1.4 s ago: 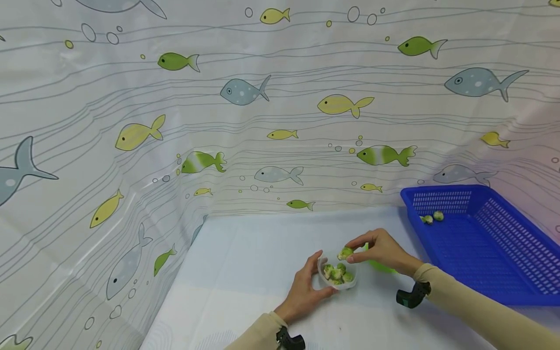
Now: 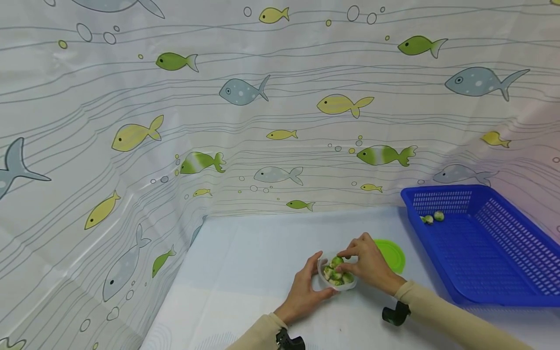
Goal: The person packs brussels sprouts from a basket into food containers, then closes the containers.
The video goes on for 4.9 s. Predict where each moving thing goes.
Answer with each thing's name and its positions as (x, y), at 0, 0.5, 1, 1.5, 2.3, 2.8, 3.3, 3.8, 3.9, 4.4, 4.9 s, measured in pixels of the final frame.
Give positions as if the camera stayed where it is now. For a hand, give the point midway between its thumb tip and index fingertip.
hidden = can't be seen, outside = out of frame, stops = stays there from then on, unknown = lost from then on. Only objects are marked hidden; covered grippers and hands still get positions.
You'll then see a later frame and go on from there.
right hand: (332, 265) (333, 264) (333, 264) (333, 262) (340, 255) (388, 213) (429, 209) (430, 220) stops

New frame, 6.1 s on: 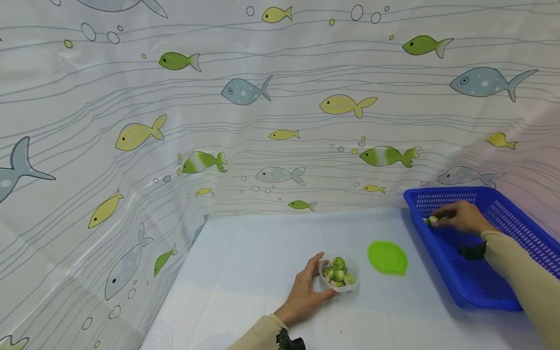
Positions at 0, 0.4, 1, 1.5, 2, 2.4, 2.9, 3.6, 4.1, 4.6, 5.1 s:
brussels sprout: (432, 221) (430, 215) (422, 209) (403, 216) (374, 238) (359, 255) (351, 265) stops
right hand: (429, 222) (426, 217) (420, 211) (400, 218) (372, 241) (354, 259) (345, 269) stops

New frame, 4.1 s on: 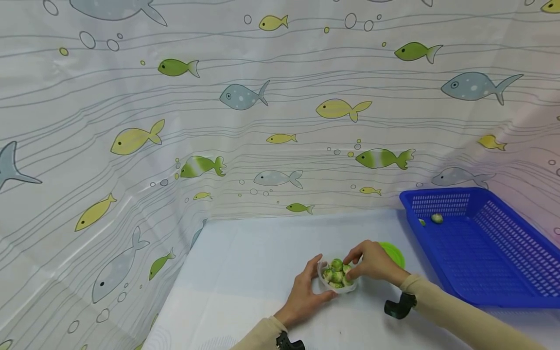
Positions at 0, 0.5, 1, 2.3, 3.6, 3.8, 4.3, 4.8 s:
right hand: (341, 274) (341, 274) (341, 273) (418, 211) (419, 223) stops

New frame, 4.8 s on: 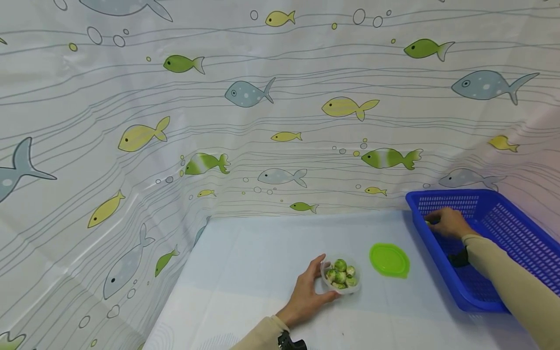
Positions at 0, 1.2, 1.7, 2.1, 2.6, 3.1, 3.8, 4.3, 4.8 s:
brussels sprout: (428, 224) (428, 223) (428, 216) (424, 207) (398, 212) (362, 236) (338, 262) (333, 265) (331, 268)
right hand: (425, 226) (423, 226) (423, 217) (421, 206) (394, 212) (359, 237) (334, 261) (328, 267) (326, 269)

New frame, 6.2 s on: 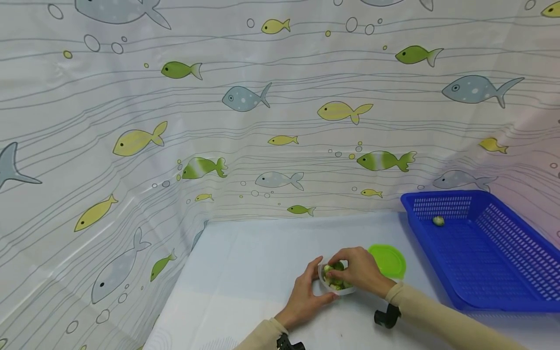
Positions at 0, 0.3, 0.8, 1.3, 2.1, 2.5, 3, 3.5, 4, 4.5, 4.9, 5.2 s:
right hand: (323, 271) (324, 270) (350, 241) (407, 206) (438, 219) (439, 222) (440, 222) (439, 222) (438, 222) (436, 222) (438, 217) (437, 215)

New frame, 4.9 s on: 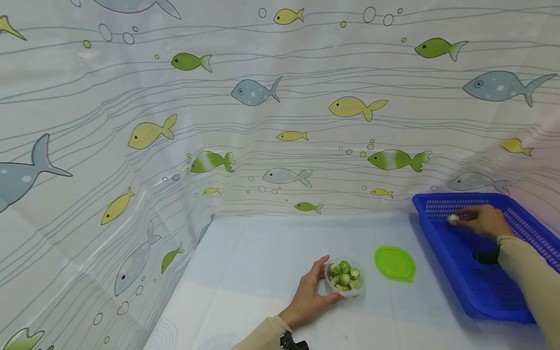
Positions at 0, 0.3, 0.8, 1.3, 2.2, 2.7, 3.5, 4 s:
brussels sprout: (452, 220) (452, 217) (443, 214) (428, 212) (384, 232) (367, 250) (354, 276) (350, 280)
right hand: (453, 220) (451, 218) (442, 214) (427, 211) (383, 232) (364, 251) (348, 277) (343, 282)

